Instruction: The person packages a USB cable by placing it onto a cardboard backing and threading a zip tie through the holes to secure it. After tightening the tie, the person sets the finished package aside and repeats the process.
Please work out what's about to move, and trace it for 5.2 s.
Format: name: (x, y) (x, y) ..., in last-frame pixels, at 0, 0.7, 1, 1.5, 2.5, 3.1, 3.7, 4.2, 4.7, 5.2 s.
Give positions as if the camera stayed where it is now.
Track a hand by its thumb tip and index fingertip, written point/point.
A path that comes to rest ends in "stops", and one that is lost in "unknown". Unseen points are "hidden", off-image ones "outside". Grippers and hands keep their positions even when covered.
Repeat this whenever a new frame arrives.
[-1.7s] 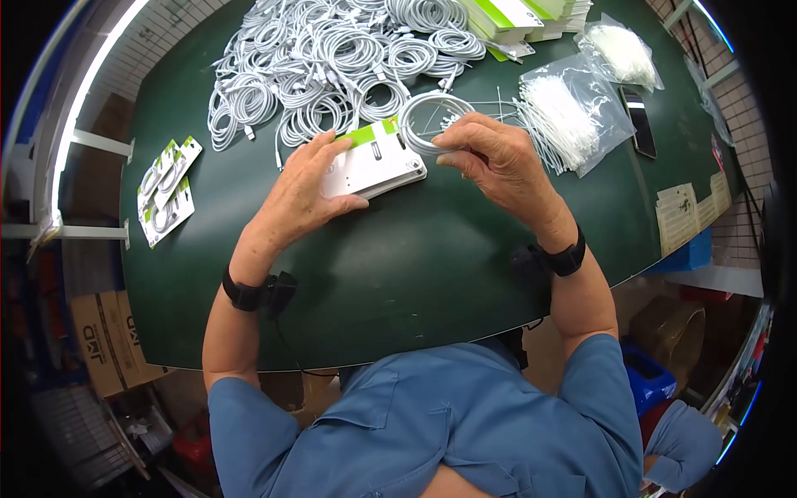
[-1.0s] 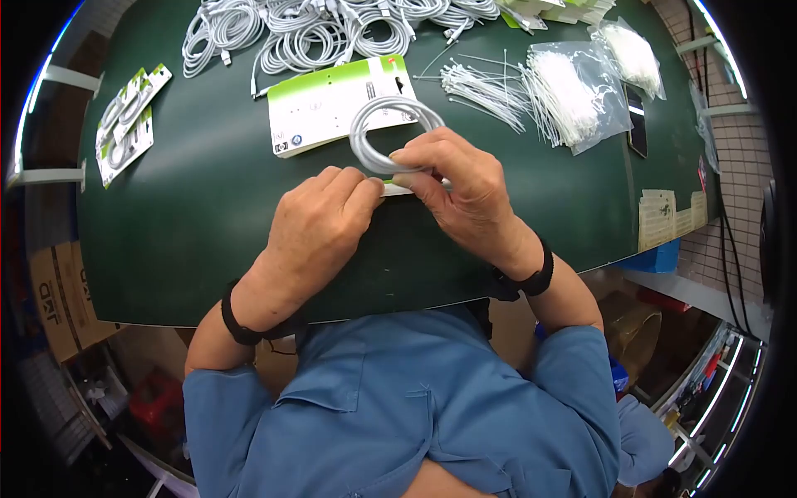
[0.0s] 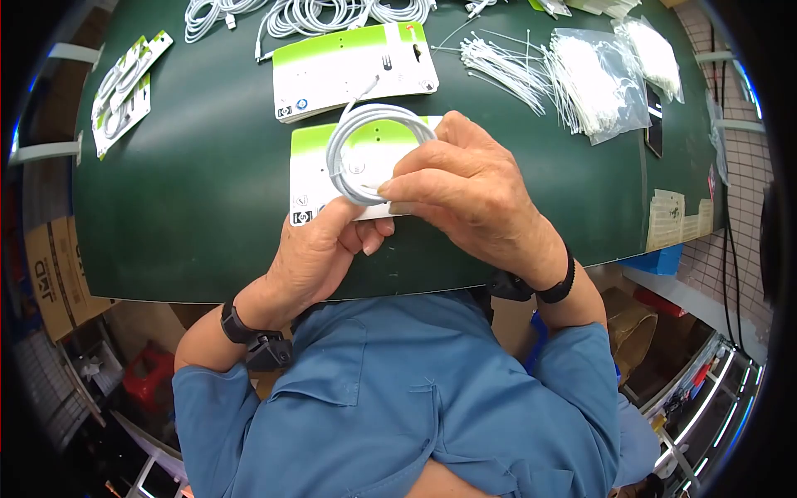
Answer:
coiled white USB cable: (380, 153) (377, 134) (380, 116) (382, 111) (343, 73) (339, 75) (377, 147) (427, 204) (483, 258) (484, 327)
green and white backing card: (371, 168) (370, 143) (371, 124) (377, 119) (365, 84) (358, 84) (377, 132) (396, 197) (432, 235) (422, 283)
white zip tie: hidden hidden hidden hidden hidden hidden hidden (526, 64) (488, 69) (490, 141)
left hand: (360, 197)/(380, 177) (365, 146)/(369, 140) (366, 127)/(361, 115) (372, 117)/(372, 106) (334, 81)/(325, 60) (327, 82)/(316, 60) (357, 154)/(346, 109) (393, 198)/(407, 164) (401, 233)/(419, 209) (386, 272)/(406, 250)
right hand: (409, 201)/(392, 185) (389, 194)/(382, 169) (392, 180)/(381, 155) (399, 165)/(385, 141) (510, 89)/(514, 83) (510, 83)/(514, 82) (524, 72)/(522, 69) (526, 63)/(528, 62) (495, 69)/(497, 69) (460, 152)/(459, 128)

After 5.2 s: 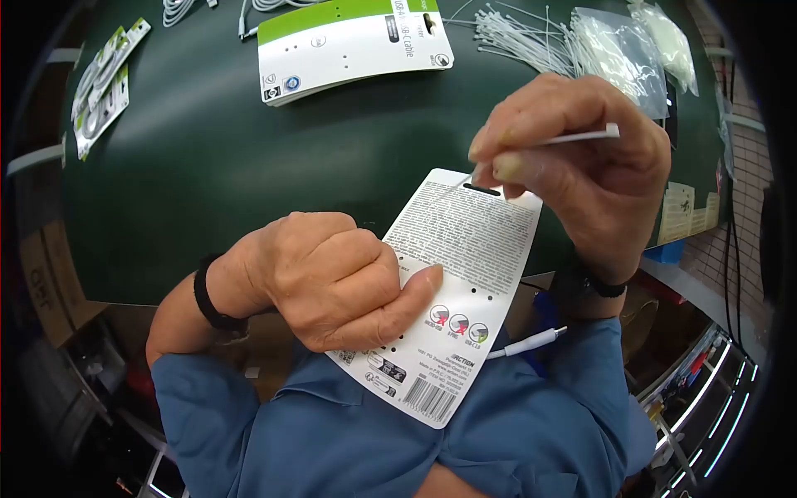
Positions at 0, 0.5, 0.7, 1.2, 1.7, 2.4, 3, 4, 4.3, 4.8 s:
coiled white USB cable: (511, 349) (510, 355) (512, 352) (514, 347) (520, 336) outside outside outside (438, 5) outside
green and white backing card: (442, 299) (435, 304) (436, 301) (438, 298) (440, 292) outside outside (429, 2) (434, 15) outside
white zip tie: (542, 142) (470, 228) (478, 212) (446, 239) (435, 228) (392, 102) (420, 101) (460, 86) (457, 97) (437, 140)
left hand: (398, 283)/(424, 262) (394, 283)/(422, 271) (392, 285)/(425, 273) (398, 285)/(428, 268) (420, 275)/(439, 254) (371, 6)/outside (397, 1)/outside (411, 11)/outside (422, 38)/(416, 0) (420, 13)/outside
right hand: (501, 151)/(504, 122) (440, 235)/(444, 215) (442, 231)/(445, 210) (432, 243)/(433, 232) (430, 238)/(428, 223) (451, 110)/(435, 98) (425, 112)/(407, 93) (439, 68)/(457, 48) (447, 83)/(454, 65) (432, 112)/(439, 86)

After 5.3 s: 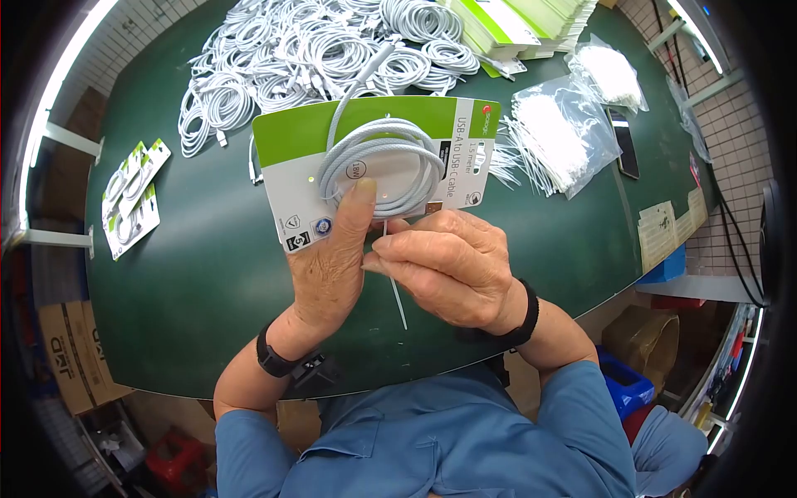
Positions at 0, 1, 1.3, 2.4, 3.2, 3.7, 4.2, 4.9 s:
green and white backing card: (379, 166) (382, 170) (393, 177) (384, 165) stops
white zip tie: (391, 274) (393, 283) (421, 203) (397, 234) (404, 236) stops
left hand: (363, 184)/(350, 159) (359, 183)/(341, 155) (385, 196)/(379, 170) (371, 193)/(363, 161) (377, 196)/(374, 165) stops
right hand: (388, 260)/(384, 255) (382, 271)/(385, 267) (402, 223)/(428, 208) (418, 252)/(401, 241) (408, 227)/(413, 225) (410, 221)/(414, 215) stops

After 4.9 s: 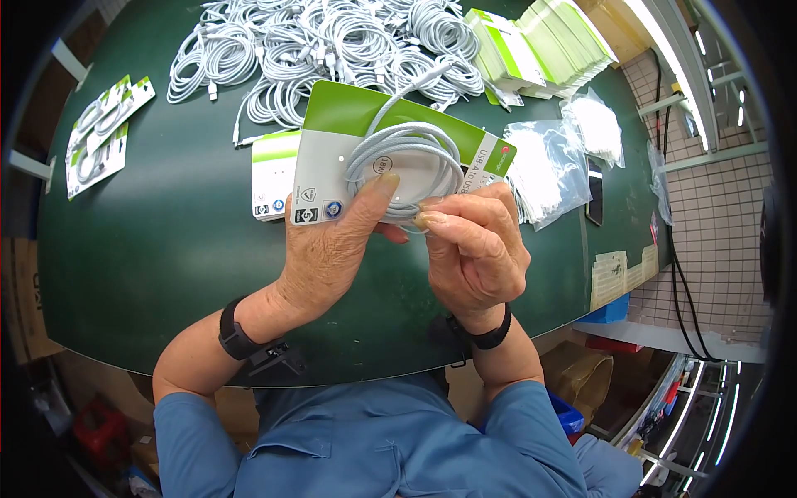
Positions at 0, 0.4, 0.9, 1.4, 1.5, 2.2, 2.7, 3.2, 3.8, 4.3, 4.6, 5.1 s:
coiled white USB cable: (403, 172) (407, 171) (402, 170) (398, 172) (402, 177) (423, 210) (419, 204) (418, 189) (384, 150) (397, 165) (400, 171) (433, 225)
green and white backing card: (400, 162) (401, 167) (404, 171) (408, 169) (418, 178) (432, 211) (434, 214) (432, 196) (387, 156) (397, 169) (403, 171) (441, 218)
white zip tie: (415, 230) (404, 235) (396, 227) (389, 227) (391, 238) (406, 261) (406, 246) (413, 235) (383, 196) (394, 210) (394, 214) hidden
left hand: (390, 182)/(386, 160) (391, 203)/(401, 170) (379, 216)/(397, 180) (387, 190)/(385, 153) (392, 189)/(391, 159) (409, 214)/(405, 174) (408, 213)/(401, 183) (406, 196)/(399, 167) (371, 159)/(368, 138) (385, 173)/(381, 146) (391, 179)/(388, 151) (421, 230)/(418, 195)
right hand: (416, 220)/(430, 218) (409, 216)/(414, 215) (410, 222)/(406, 215) (526, 184)/(540, 170) (533, 153)/(533, 136) (488, 240)/(440, 208) (429, 241)/(415, 200) (470, 196)/(459, 168) (409, 216)/(425, 201) (421, 229)/(434, 212) (492, 199)/(496, 187) (466, 240)/(447, 191)

